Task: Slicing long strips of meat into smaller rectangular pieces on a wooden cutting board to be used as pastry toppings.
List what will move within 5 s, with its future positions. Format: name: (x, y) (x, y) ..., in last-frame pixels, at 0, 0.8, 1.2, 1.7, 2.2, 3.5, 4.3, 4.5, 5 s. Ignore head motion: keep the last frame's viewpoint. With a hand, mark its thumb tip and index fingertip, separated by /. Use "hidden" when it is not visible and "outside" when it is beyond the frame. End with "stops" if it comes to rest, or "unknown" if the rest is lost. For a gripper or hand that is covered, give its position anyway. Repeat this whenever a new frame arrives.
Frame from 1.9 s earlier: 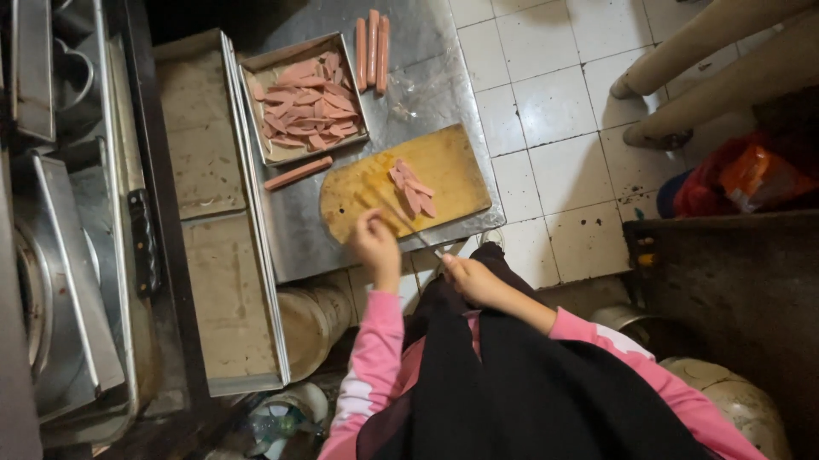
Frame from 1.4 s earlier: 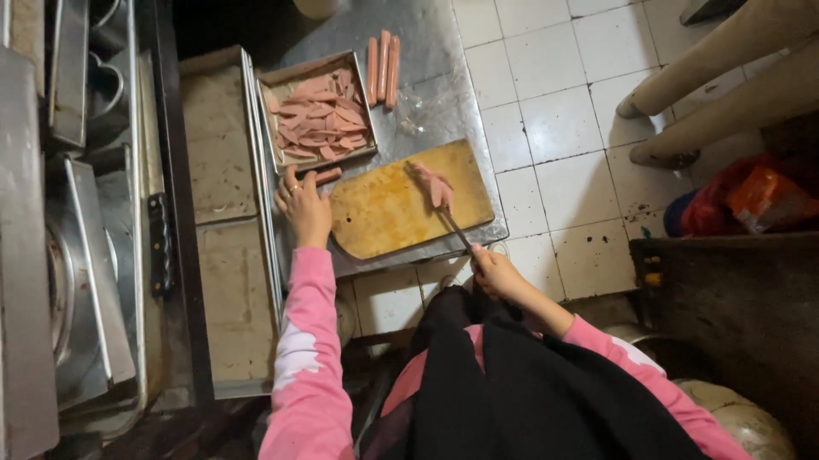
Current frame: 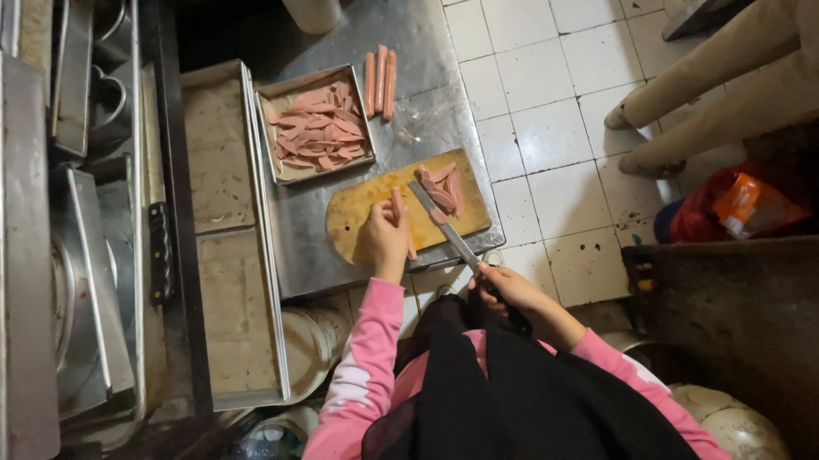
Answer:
long serrated knife with black handle: (450, 234) (448, 215) (420, 235) (416, 230) (413, 228) (415, 234) (410, 226) stops
left hand: (407, 207)/(394, 207) (400, 210)/(388, 189) (399, 211)/(385, 188) (401, 211)/(386, 188) (400, 213)/(387, 192) (400, 220)/(390, 200) (403, 223)/(392, 209) stops
right hand: (478, 261)/(473, 287) (479, 261)/(482, 256) (450, 271)/(454, 280) (441, 257)/(444, 273) (440, 259)/(445, 274) (448, 268)/(450, 282) (437, 256)/(441, 271) (446, 263)/(446, 276) (442, 256)/(445, 275)

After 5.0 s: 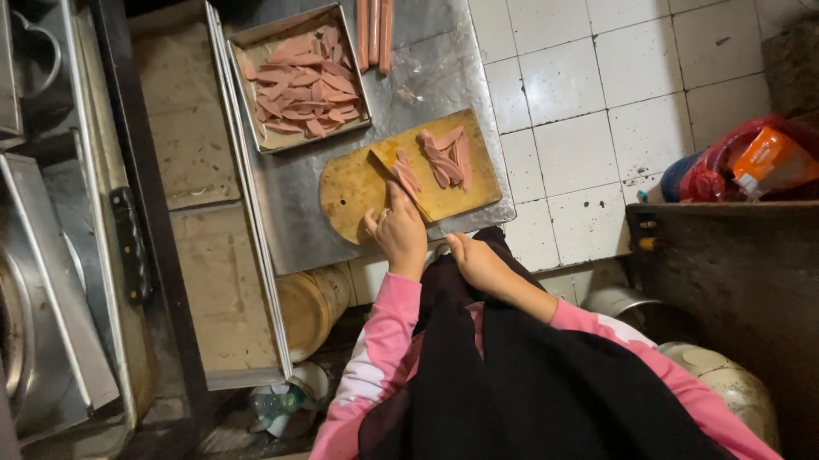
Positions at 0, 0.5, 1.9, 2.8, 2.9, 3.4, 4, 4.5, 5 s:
left hand: (405, 202)/(393, 186) (407, 210)/(398, 196) (409, 197)/(397, 179) (413, 198)/(399, 178) (412, 199)/(399, 180) (414, 200)/(405, 184) (414, 203)/(406, 188) (413, 208)/(409, 198) (417, 207)/(405, 192)

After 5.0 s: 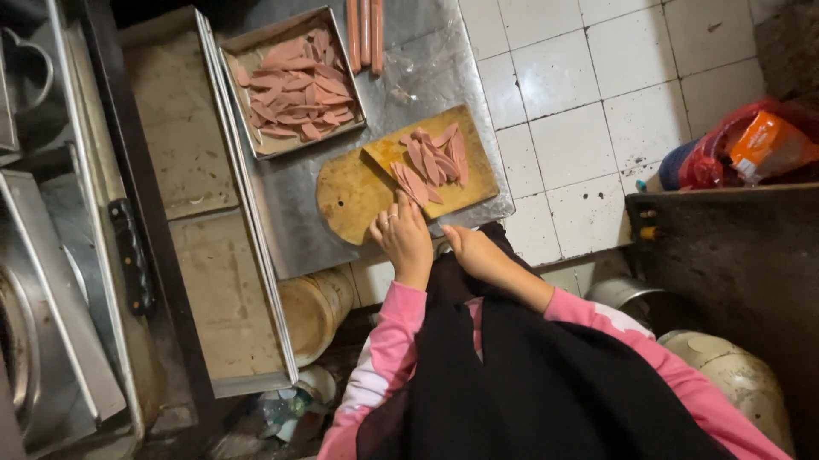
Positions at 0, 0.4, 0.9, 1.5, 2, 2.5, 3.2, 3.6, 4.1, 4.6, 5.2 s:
long serrated knife with black handle: (412, 199) (409, 204) (406, 203) (413, 203) (411, 202) (420, 185) (443, 182) (507, 146) (527, 80) (531, 76) (549, 63)
long pink sausage: (376, 33) (376, 33) (376, 33) (376, 33) (376, 33) (376, 33) (376, 33) outside outside (425, 29) (443, 55)
left hand: (413, 206)/(401, 192) (411, 218)/(410, 216) (410, 215)/(406, 204) (411, 211)/(407, 208) (410, 210)/(407, 208) (414, 205)/(408, 198) (385, 81)/(374, 64) outside outside (447, 22)/outside (474, 27)/(455, 46)
right hand: (442, 226)/(444, 236) (445, 232)/(443, 241) (440, 230)/(440, 237) (447, 235)/(447, 256) (444, 234)/(441, 250) (451, 220)/(451, 236) (475, 202)/(478, 241) (551, 176)/(547, 216) (589, 117)/(574, 109) (609, 97)/(592, 88) (644, 82)/(612, 83)

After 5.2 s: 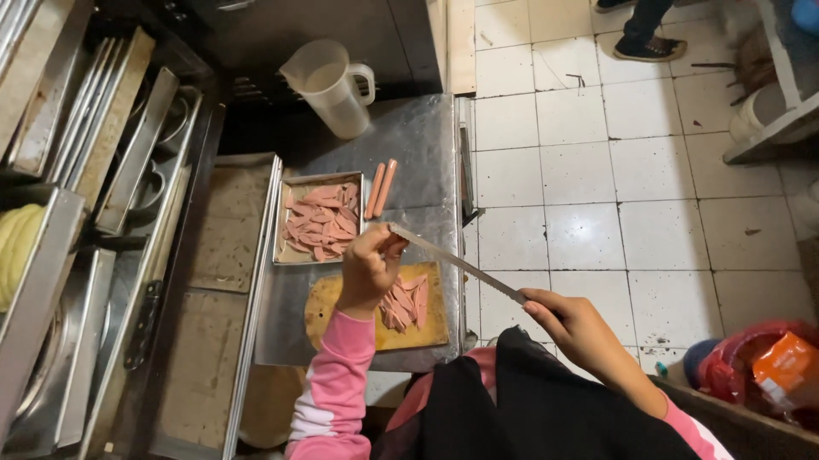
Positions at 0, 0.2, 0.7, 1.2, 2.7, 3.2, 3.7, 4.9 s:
long serrated knife with black handle: (467, 268) (490, 227) (497, 221) (496, 252) (429, 340) (454, 312) (483, 310) (482, 326)
long pink sausage: (388, 245) (470, 287) (485, 293) (487, 300) (465, 358) (467, 361) (442, 335) (447, 332)
left hand: (404, 238)/(391, 245) (497, 284)/(483, 267) (494, 295)/(501, 259) (493, 306)/(505, 277) (472, 305)/(495, 315) (463, 312)/(461, 328) (422, 290)/(446, 288) (446, 323)/(468, 329)
right hand: (529, 306)/(517, 295) (531, 287)/(515, 281) (509, 300)/(511, 293) (515, 302)/(507, 297) (484, 316)/(489, 308) (473, 321)/(475, 309) (481, 328)/(479, 324) (469, 329)/(465, 321)

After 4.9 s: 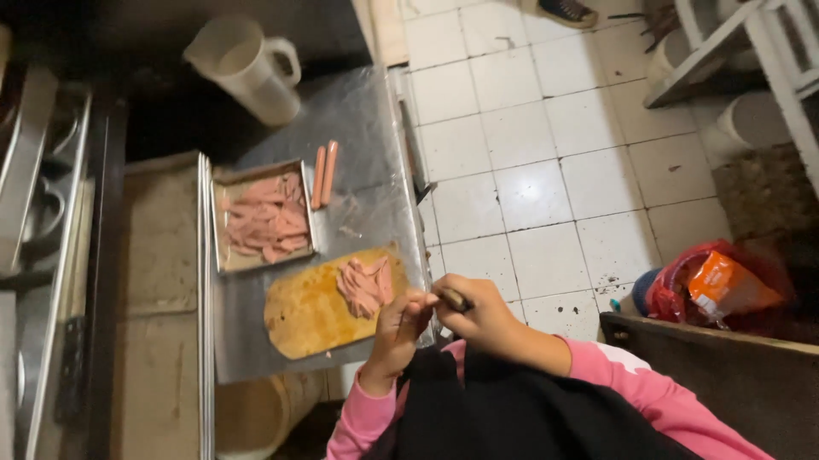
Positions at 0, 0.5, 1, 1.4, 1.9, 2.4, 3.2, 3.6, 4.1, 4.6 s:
long serrated knife with black handle: (450, 299) (452, 251) (471, 310) (492, 304) (492, 300) (428, 255) (443, 240) (468, 202) (370, 260) (391, 202)
long pink sausage: (417, 312) (365, 285) (363, 294) (374, 298) (370, 320) (406, 292) (441, 285) (455, 282) (361, 275) (248, 390)
left hand: (414, 304)/(437, 305) (365, 284)/(377, 272) (370, 292)/(377, 272) (372, 300)/(389, 286) (378, 321)/(393, 309) (427, 305)/(430, 297) (468, 302)/(455, 312) (483, 291)/(459, 276) (335, 275)/(357, 263) (197, 401)/(219, 379)
right hand: (438, 305)/(433, 297) (513, 303)/(499, 299) (545, 332)/(531, 302) (564, 329)/(550, 299) (572, 317)/(552, 296) (485, 292)/(471, 284) (470, 304)/(479, 308) (471, 286)/(464, 278) (417, 274)/(413, 257) (387, 215)/(390, 211)

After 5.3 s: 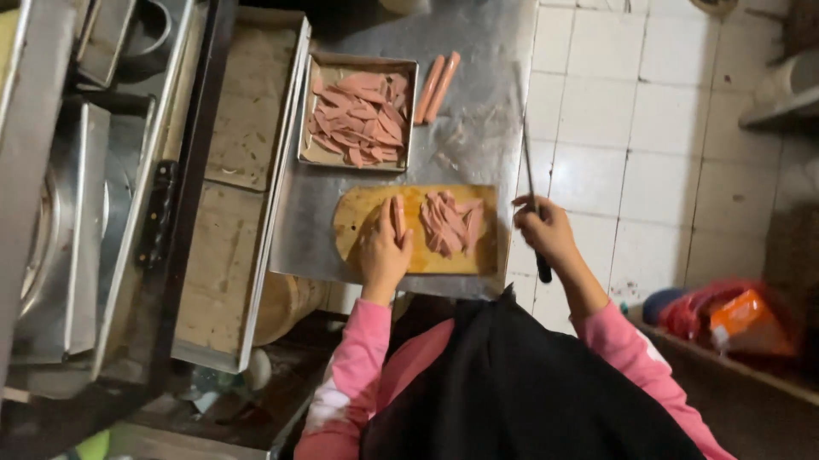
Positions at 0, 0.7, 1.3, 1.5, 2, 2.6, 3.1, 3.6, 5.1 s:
long serrated knife with black handle: (527, 166) (411, 266) (403, 270) (413, 268) (416, 264) (408, 263) stops
long pink sausage: (398, 220) (391, 237) (392, 244) (401, 240) (400, 237) (400, 234) (402, 234) (402, 233) (401, 241)
left hand: (409, 231)/(387, 199) (389, 224)/(380, 196) (391, 226)/(386, 197) (399, 224)/(399, 195) (402, 229)/(391, 200) (399, 233)/(392, 209) (398, 233)/(396, 211) (397, 232)/(395, 213) (395, 238)/(395, 223)
right hand: (518, 217)/(514, 204) (422, 318)/(423, 307) (418, 316)/(398, 325) (422, 319)/(405, 325) (429, 309)/(421, 307) (421, 309)/(416, 314) (419, 308)/(418, 312) (416, 305)/(415, 311) (421, 312)/(422, 322)

